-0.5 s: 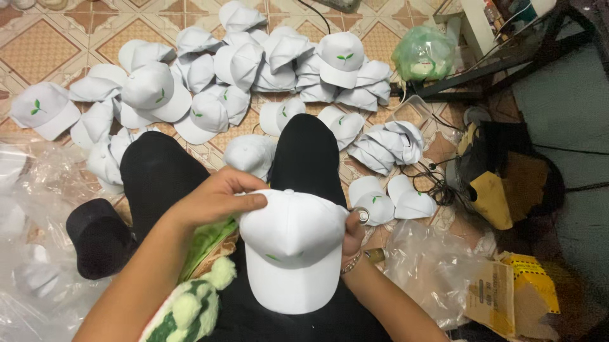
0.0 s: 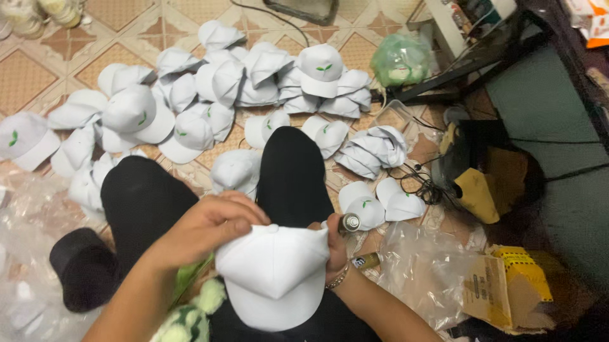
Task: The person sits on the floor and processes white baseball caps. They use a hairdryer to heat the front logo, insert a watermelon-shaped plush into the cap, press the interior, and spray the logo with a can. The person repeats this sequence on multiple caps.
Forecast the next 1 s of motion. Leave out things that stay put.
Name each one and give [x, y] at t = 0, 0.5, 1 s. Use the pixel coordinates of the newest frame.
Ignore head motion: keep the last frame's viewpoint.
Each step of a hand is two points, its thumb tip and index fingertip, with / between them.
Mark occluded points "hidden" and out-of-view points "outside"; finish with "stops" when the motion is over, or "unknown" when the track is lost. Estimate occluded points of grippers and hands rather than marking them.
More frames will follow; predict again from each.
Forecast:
white baseball cap with green sprout logo: [273, 272] [287, 257] [372, 144]
left hand: [248, 226]/[255, 233] [271, 215]/[275, 223] [69, 156]/[139, 122]
right hand: [336, 217]/[317, 243] [315, 218]/[292, 225] [425, 135]/[401, 115]

